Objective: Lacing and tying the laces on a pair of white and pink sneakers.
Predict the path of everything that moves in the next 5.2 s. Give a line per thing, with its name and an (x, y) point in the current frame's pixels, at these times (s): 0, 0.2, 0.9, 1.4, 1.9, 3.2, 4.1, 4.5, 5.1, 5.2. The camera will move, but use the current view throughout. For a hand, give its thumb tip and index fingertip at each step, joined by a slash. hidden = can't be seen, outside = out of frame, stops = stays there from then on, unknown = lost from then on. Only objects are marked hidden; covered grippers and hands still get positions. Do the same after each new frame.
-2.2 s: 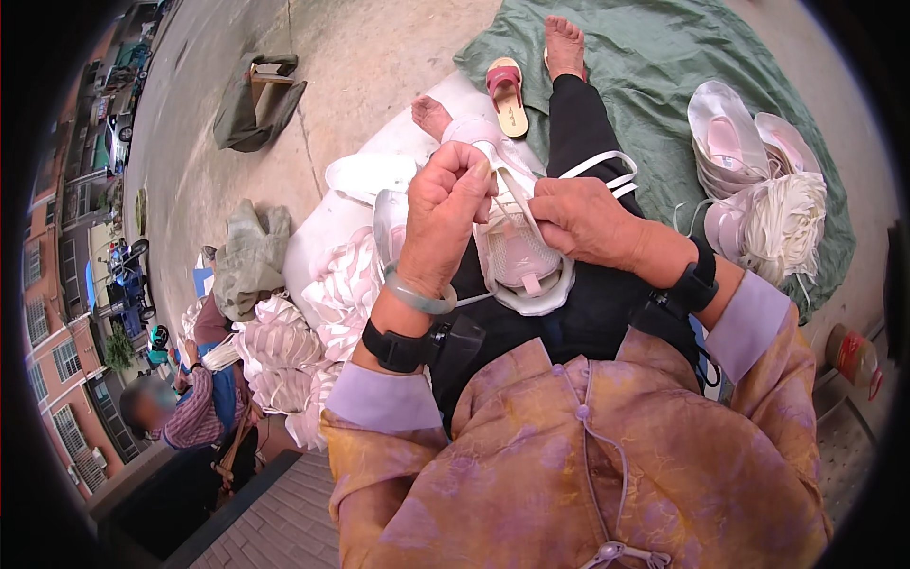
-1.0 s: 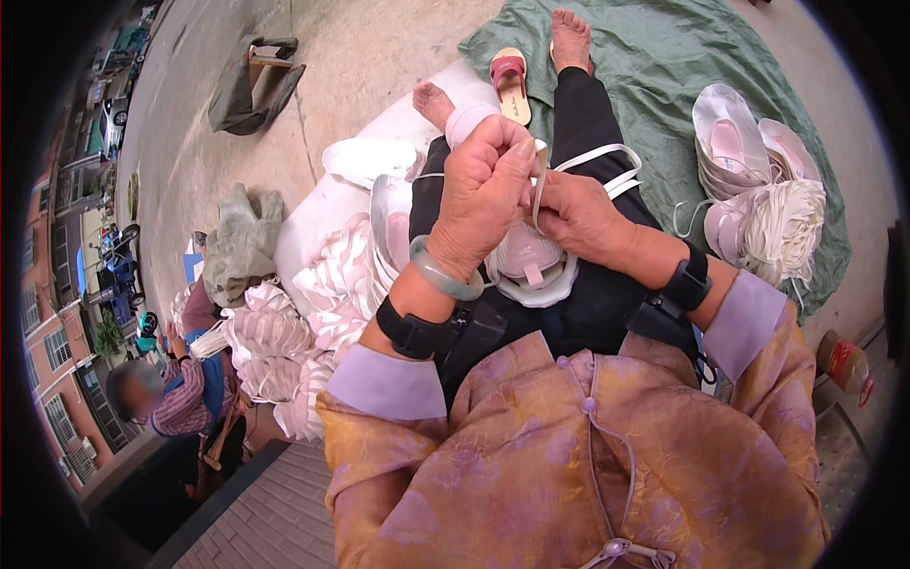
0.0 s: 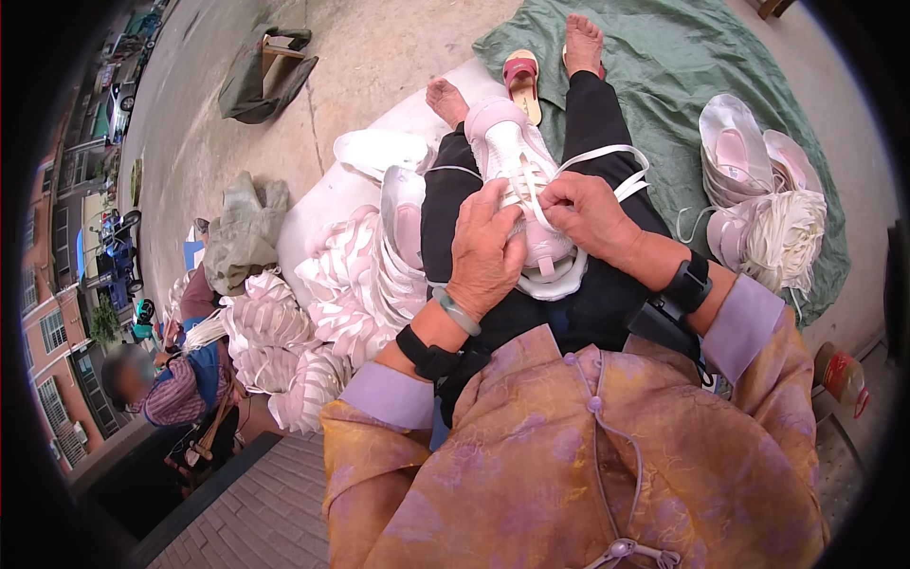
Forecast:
white flat shoelace: (537, 188) (536, 190) (513, 211) (540, 204) (522, 205) (533, 208) (535, 197) stops
left hand: (514, 238)/(518, 213) (516, 229)/(517, 215) (335, 261)/(335, 263) (426, 253)/(422, 222) (453, 240)/(458, 231) (286, 294)/(284, 292) (478, 206)/(484, 212) (476, 221)/(479, 216) stops
right hand: (548, 212)/(547, 209) (546, 214)/(544, 210) (549, 197)/(553, 196) (688, 213)/(683, 198) (569, 201)/(568, 188) (798, 168)/(795, 153) (583, 189)/(578, 189) (589, 192)/(587, 188) (582, 192)/(580, 191) (577, 200)/(579, 197)

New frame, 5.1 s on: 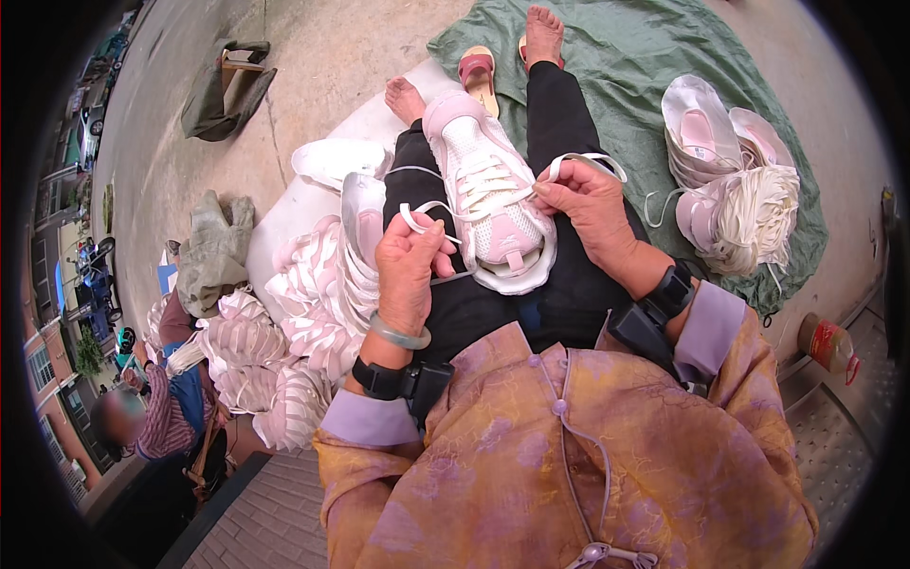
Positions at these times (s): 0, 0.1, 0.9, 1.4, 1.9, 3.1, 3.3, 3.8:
white flat shoelace: (493, 195) (492, 196) (492, 200) (469, 199) (465, 199) (512, 197) (504, 199) (502, 198)
left hand: (436, 223)/(433, 223) (439, 223)/(437, 221) (445, 210)/(443, 208) (465, 214)/(451, 209) (482, 250)/(462, 213) (470, 245)/(463, 211) (459, 223)/(436, 209) (448, 207)/(458, 210)
right hand: (541, 184)/(539, 183) (536, 193)/(538, 190) (541, 205)/(557, 201) (499, 237)/(493, 231) (485, 229)/(488, 217) (716, 218)/(718, 220) (680, 233)/(680, 211) (571, 222)/(561, 199)

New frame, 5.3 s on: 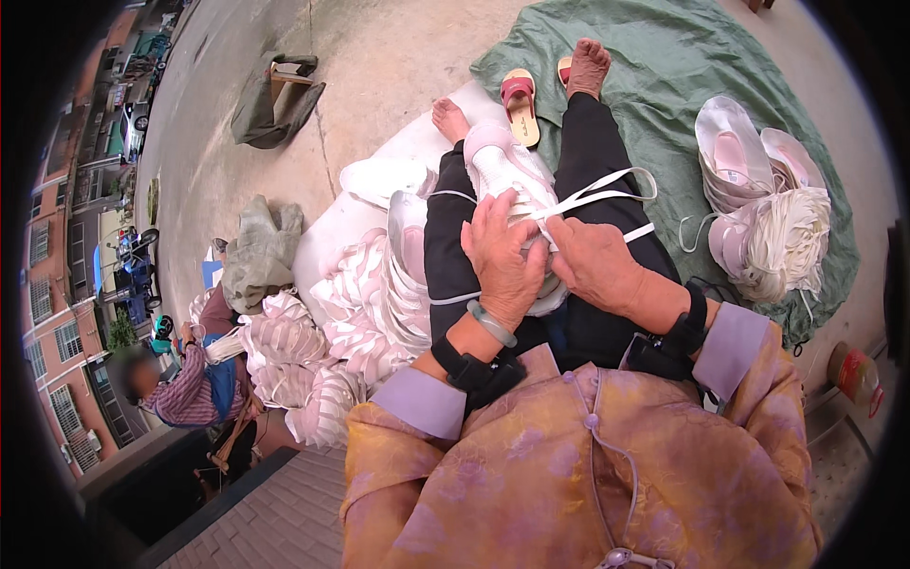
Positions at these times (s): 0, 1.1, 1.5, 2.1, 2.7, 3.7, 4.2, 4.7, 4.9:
white and pink sneaker upper: (515, 199) (528, 217) (522, 219) stops
white flat shoelace: (552, 211) (541, 228) (515, 234) (527, 228) (521, 231) stops
left hand: (540, 243)/(534, 230) (450, 301)/(449, 300) (363, 363)/(361, 359) (488, 260)/(482, 228) (476, 235)/(484, 230) (446, 317)/(437, 300) (397, 340)/(396, 335) (393, 345)/(394, 342) (388, 357)/(388, 363)
right hand: (554, 261)/(558, 238) (572, 256)/(569, 233) (566, 259)/(569, 236) (562, 217)/(565, 211) (555, 205)/(561, 225) (695, 239)/(693, 228) (709, 234)/(708, 224) (701, 241)/(704, 235) (694, 238)/(693, 226)

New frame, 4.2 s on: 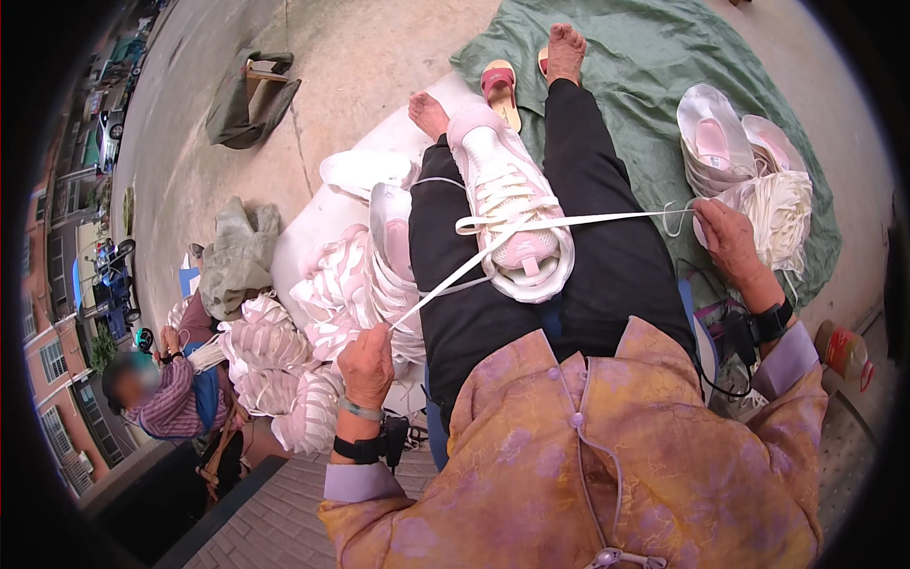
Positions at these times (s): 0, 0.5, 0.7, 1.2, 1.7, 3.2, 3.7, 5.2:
white flat shoelace: (515, 223) (513, 224) (515, 221) (511, 236) (506, 220) (515, 216) (523, 204) (517, 210)
left hand: (388, 335)/(386, 329) (383, 341)/(384, 337) (381, 352)/(381, 359) (586, 431)/(565, 425) (608, 346)/(583, 345) (504, 287)/(511, 303) (538, 257)/(527, 217) (471, 226)/(468, 222)
right hand: (700, 216)/(699, 207) (692, 224)/(694, 218) (686, 221)/(684, 209) (536, 354)/(542, 361) (563, 223)/(555, 208) (581, 237)/(587, 247) (563, 208)/(565, 214) (574, 211)/(595, 231)

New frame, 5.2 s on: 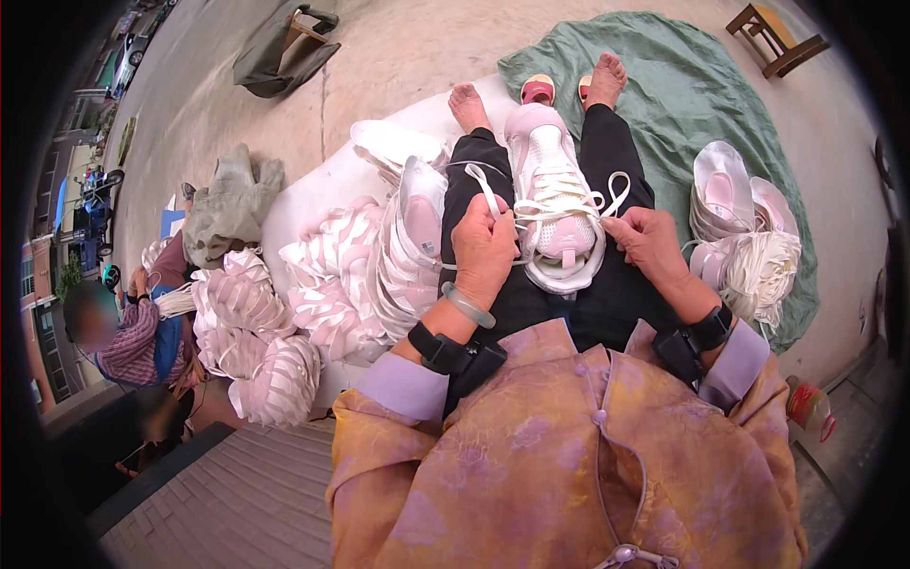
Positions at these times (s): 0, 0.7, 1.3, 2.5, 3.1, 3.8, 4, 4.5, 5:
white and pink sneaker upper: (555, 198) (549, 191) (546, 190) (535, 190) (551, 203) (546, 189) (548, 186) (545, 186) (553, 200)
white flat shoelace: (555, 208) (552, 203) (546, 199) (535, 200) (552, 218) (548, 207) (547, 204) (544, 203) (552, 212)
left hand: (510, 212)/(506, 209) (515, 218)/(505, 210) (507, 208)/(500, 196) (494, 219)/(488, 215) (465, 212)/(463, 209) (563, 239)/(565, 225) (571, 231)/(575, 217) (565, 228)/(557, 234) (485, 267)/(480, 264)
right hand: (605, 221)/(619, 242) (541, 237)/(533, 237) (536, 236)/(526, 235) (516, 244)/(510, 245) (623, 273)/(626, 280) (595, 245)/(599, 217) (591, 246)/(597, 221) (591, 239)/(597, 207) (600, 216)/(605, 190)

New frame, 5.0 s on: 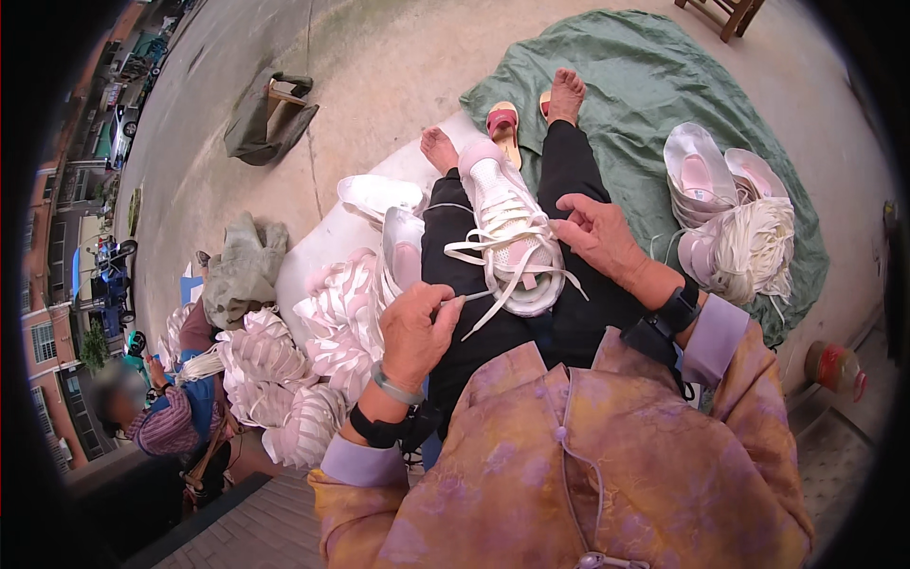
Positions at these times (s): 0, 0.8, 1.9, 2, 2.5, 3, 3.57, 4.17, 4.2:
left hand: (454, 301)/(450, 299) (472, 241)/(462, 249) (623, 541)/(640, 522) (599, 566)/(621, 553) (462, 297)/(455, 293) (476, 261)/(477, 263) (453, 250)/(445, 256) (392, 261)/(383, 262) (393, 263)/(385, 266)
right hand: (558, 233)/(561, 207) (539, 221)/(545, 220) (543, 235)/(551, 236) (542, 236)/(546, 237) (553, 220)/(565, 221) (552, 226)/(561, 233) (558, 215)/(566, 216) (564, 227)/(569, 222) (563, 226)/(569, 221)

